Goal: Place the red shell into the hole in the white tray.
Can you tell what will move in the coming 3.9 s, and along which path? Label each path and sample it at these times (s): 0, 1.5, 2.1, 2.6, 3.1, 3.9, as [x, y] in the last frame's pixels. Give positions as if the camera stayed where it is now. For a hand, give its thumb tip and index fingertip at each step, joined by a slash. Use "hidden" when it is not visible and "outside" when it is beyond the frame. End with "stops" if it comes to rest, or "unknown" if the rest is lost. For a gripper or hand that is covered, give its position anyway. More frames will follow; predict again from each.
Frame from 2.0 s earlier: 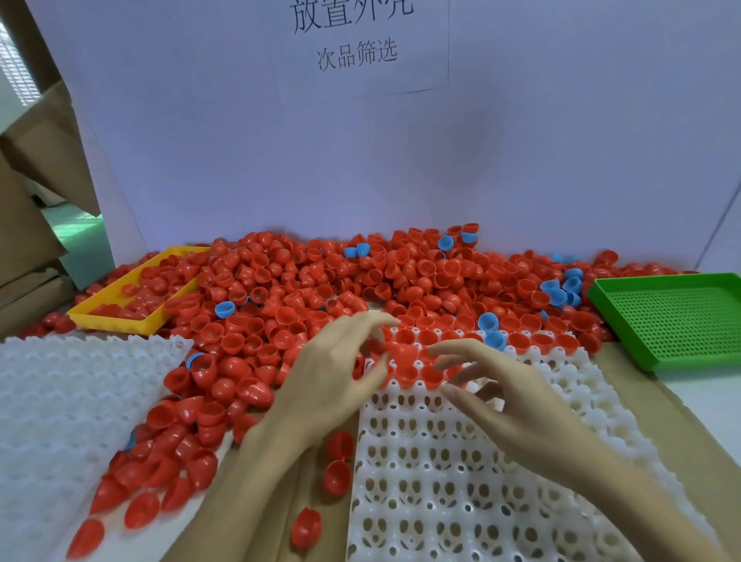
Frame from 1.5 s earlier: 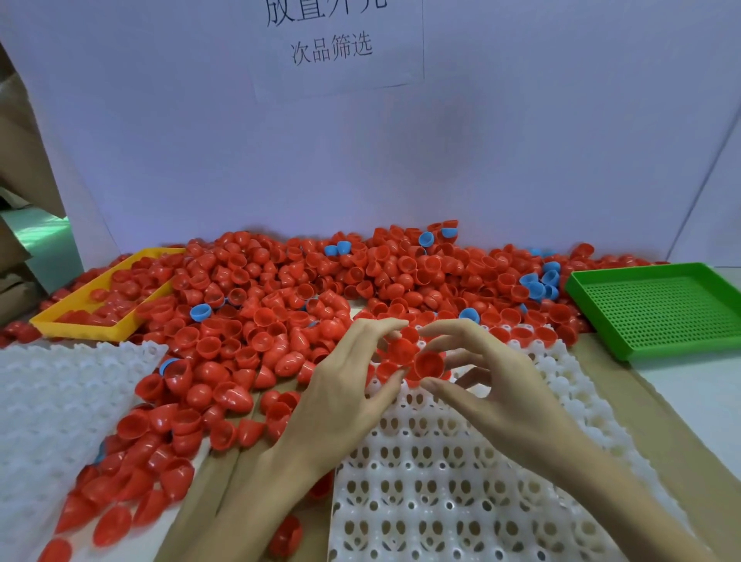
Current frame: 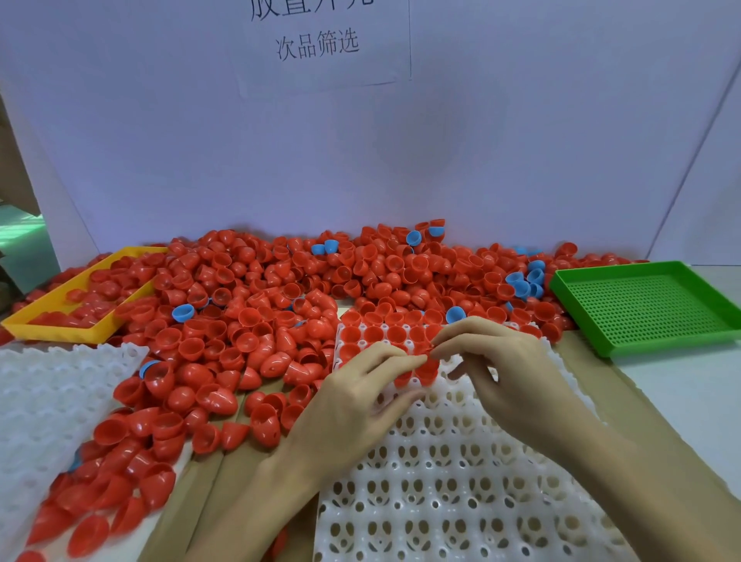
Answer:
red plastic shell: [431, 351] [451, 371] stops
left hand: [420, 389]/[422, 353] [308, 353]/[313, 342] [296, 343]/[301, 322] [282, 329]/[301, 319] [270, 333]/[298, 297] [319, 348]/[329, 322]

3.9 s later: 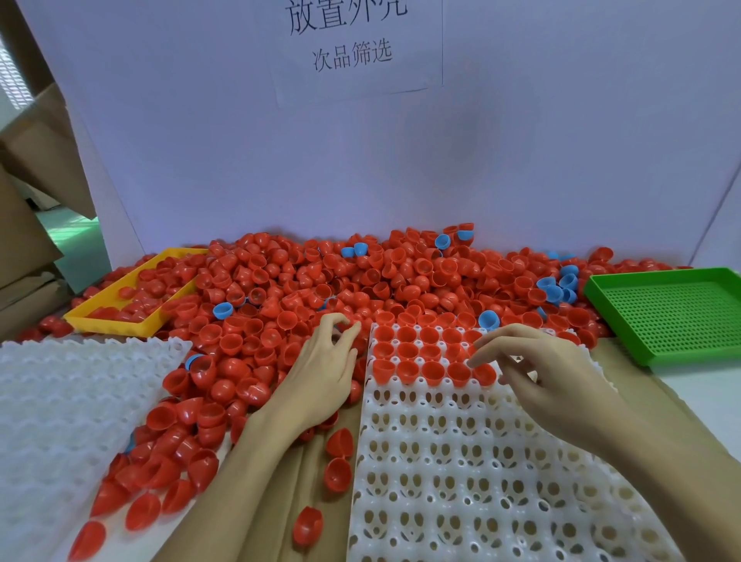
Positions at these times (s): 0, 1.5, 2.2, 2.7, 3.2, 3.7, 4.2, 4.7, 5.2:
red plastic shell: hidden [392, 346] [441, 363] [442, 350] hidden hidden hidden [454, 357] [417, 329]
red plastic shell: hidden hidden [418, 364] [411, 345] hidden hidden hidden [421, 348] [412, 355]
left hand: [351, 348]/[359, 323] [411, 357]/[397, 294] [437, 377]/[423, 316] [420, 356]/[416, 327] [357, 331]/[346, 315] [346, 317]/[353, 317] [411, 354]/[417, 345] [432, 373]/[410, 350] [402, 341]/[420, 338]
right hand: [503, 358]/[468, 367] [475, 353]/[459, 315] [447, 378]/[441, 355] [450, 376]/[447, 340] [470, 355]/[458, 335] [477, 353]/[458, 344] [462, 354]/[477, 293] [447, 383]/[449, 352] [443, 383]/[441, 322]

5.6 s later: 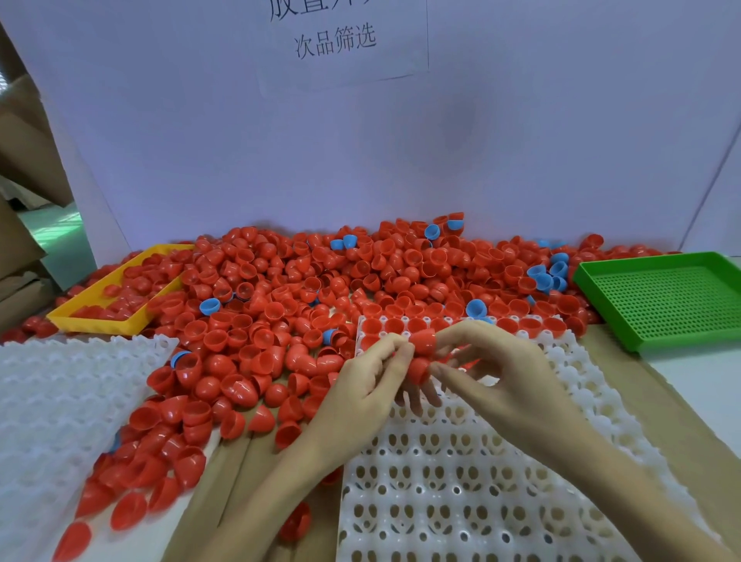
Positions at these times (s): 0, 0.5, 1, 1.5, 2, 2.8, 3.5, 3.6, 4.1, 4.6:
red plastic shell: [424, 342] [491, 341] hidden hidden hidden hidden hidden hidden hidden hidden
red plastic shell: hidden hidden hidden hidden hidden [425, 318] [444, 341] [444, 341] [428, 329] hidden
left hand: [413, 345]/[429, 364] [433, 387]/[441, 385] [431, 407]/[442, 398] [432, 406]/[441, 399] [372, 336]/[385, 334] [392, 359]/[401, 345] [420, 357]/[394, 328] [421, 356]/[394, 325] [398, 337]/[393, 331] [318, 315]/[293, 316]
right hand: [434, 370]/[428, 352] [499, 348]/[487, 339] [455, 366]/[433, 321] [433, 395]/[422, 338] [435, 393]/[419, 341] [449, 354]/[452, 284] [445, 354]/[440, 328] [444, 356]/[440, 328] [447, 357]/[438, 319] [458, 343]/[446, 316]

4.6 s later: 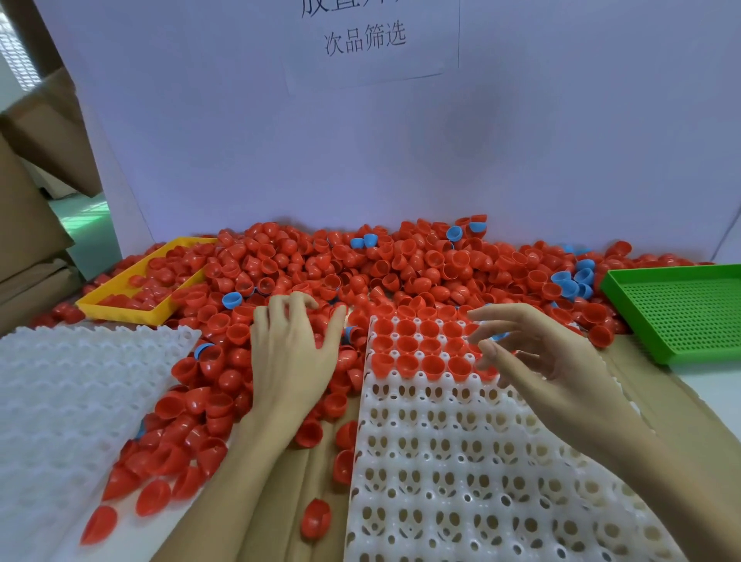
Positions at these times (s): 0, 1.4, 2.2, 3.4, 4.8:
red plastic shell: hidden hidden [413, 330] hidden [431, 347]
left hand: [340, 314]/[315, 313] [312, 325]/[309, 339] [413, 347]/[411, 335] [323, 317]/[322, 303] [441, 362]/[425, 317]
right hand: [487, 348]/[474, 320] [489, 346]/[473, 332] [474, 361]/[462, 323] [479, 356]/[458, 342] [473, 363]/[470, 331]

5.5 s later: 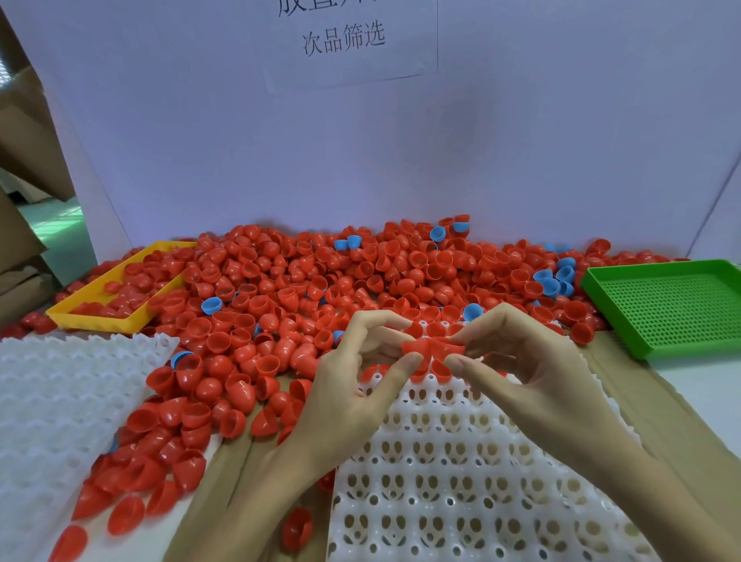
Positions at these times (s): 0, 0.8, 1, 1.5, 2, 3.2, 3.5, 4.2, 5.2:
red plastic shell: [446, 351] [421, 367] [428, 376] [519, 366] hidden hidden hidden hidden hidden
red plastic shell: hidden hidden hidden hidden hidden hidden hidden [454, 364] [471, 350]
left hand: [417, 352]/[407, 322] [436, 380]/[420, 335] [446, 390]/[434, 344] [436, 401]/[435, 379] [429, 414]/[437, 389] [427, 294]/[424, 269] [434, 270]/[419, 270] [463, 382]/[463, 338] [446, 346]/[461, 362]
right hand: [452, 365]/[457, 346] [440, 381]/[418, 358] [448, 371]/[430, 372] [514, 347]/[509, 369] [495, 357]/[474, 330] [482, 365]/[472, 320] [485, 361]/[472, 318] [472, 380]/[451, 337] [467, 363]/[462, 340]

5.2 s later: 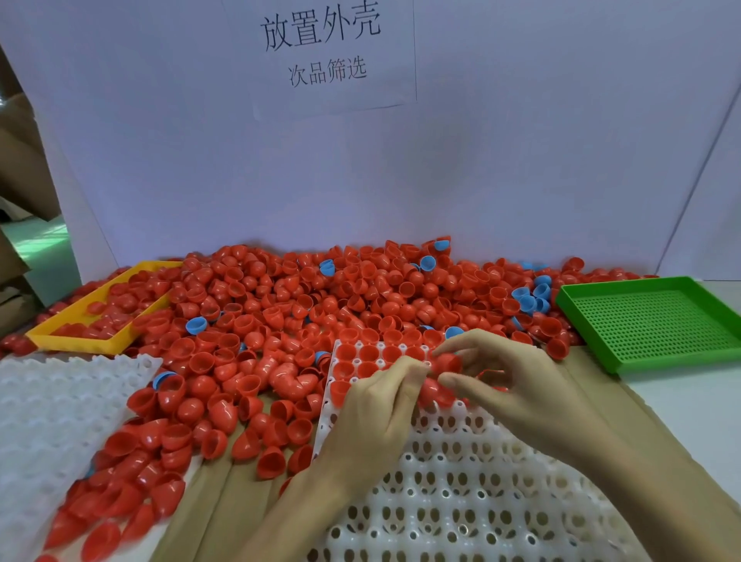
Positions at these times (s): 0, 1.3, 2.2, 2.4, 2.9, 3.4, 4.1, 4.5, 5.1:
red plastic shell: [446, 367] [517, 374] hidden hidden hidden hidden hidden hidden hidden
left hand: [421, 364]/[438, 379] [459, 426]/[448, 427] [396, 356]/[381, 323] [321, 351]/[291, 324] [382, 303]/[376, 330] [386, 318]/[383, 302] [428, 378]/[415, 334] [414, 366]/[424, 373] [426, 371]/[428, 369]
right hand: [442, 380]/[437, 358] [491, 388]/[497, 378] [475, 348]/[461, 347] [474, 353]/[460, 358] [473, 358]/[461, 365] [474, 354]/[462, 352] [442, 389]/[433, 344] [449, 369]/[435, 342] [448, 375]/[435, 334]

